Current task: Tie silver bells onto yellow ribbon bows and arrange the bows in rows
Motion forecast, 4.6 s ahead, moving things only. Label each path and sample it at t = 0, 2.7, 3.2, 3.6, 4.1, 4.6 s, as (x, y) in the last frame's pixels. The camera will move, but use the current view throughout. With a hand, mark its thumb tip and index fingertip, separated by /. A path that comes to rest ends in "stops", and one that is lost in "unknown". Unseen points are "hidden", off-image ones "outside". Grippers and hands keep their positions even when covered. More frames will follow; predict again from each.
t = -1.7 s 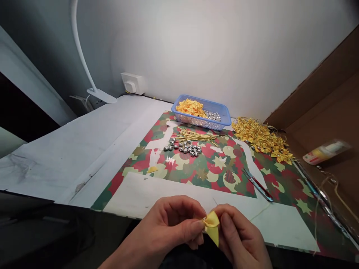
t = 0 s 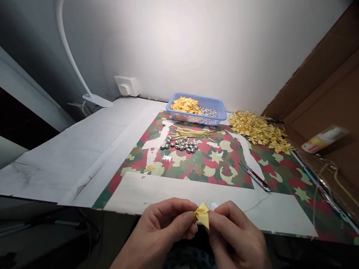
yellow ribbon bow: (202, 214) (203, 226) (202, 227) (203, 229) (204, 225) (204, 229)
left hand: (201, 210)/(201, 212) (203, 219)/(209, 226) (203, 225)/(211, 233) (201, 227)/(213, 233) (201, 225)/(209, 231) (205, 225)/(209, 234)

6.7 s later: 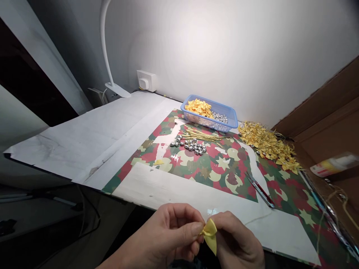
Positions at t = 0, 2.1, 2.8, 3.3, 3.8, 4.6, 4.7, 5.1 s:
yellow ribbon bow: (209, 232) (200, 191) stops
silver bell: hidden hidden hidden (206, 184) (197, 196) (200, 199) (200, 199) hidden
needle with thread: hidden hidden hidden (214, 198) (197, 206) (198, 205) (198, 205) hidden
left hand: (210, 222)/(205, 232) (195, 183)/(199, 192) (199, 154)/(201, 160) (210, 179)/(205, 180) (200, 195)/(197, 194) (199, 198)/(193, 202) (199, 200)/(195, 202) (196, 212)/(211, 208)

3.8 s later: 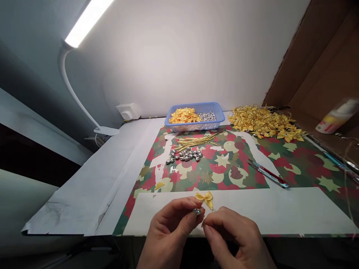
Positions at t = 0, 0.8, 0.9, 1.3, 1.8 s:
left hand: (200, 210)/(196, 210) (199, 213)/(195, 220) (200, 215)/(196, 220) (203, 227)/(214, 219) (204, 228)/(220, 226)
right hand: (209, 226)/(206, 238) (208, 227)/(203, 237) (208, 225)/(204, 235) (212, 217)/(209, 221) (213, 215)/(212, 217)

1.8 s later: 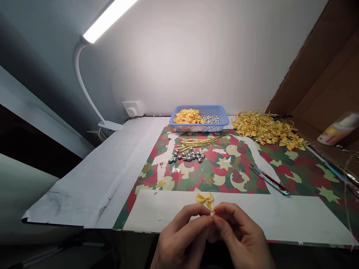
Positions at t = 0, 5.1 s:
yellow ribbon bow: (205, 200) (218, 216)
right hand: (215, 215)/(213, 217) (223, 216)/(219, 208)

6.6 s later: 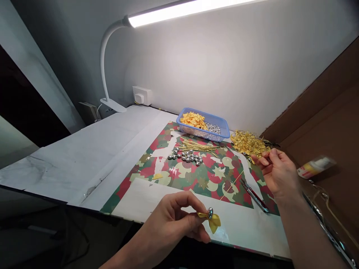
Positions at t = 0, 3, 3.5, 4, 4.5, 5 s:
yellow ribbon bow: (211, 220) (207, 220) (197, 238) (196, 229) (194, 225) (201, 234)
silver bell: (210, 212) (206, 226) (203, 228) (200, 229) (198, 226) (201, 229)
needle with thread: (254, 159) hidden hidden (206, 215) stops

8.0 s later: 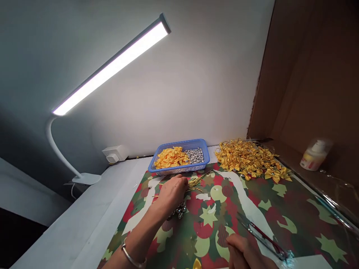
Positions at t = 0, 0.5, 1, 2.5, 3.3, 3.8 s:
needle with thread: hidden hidden (228, 235) outside outside hidden
left hand: (187, 188)/(186, 183) (183, 187)/(182, 181) (182, 183)/(181, 180) outside outside outside

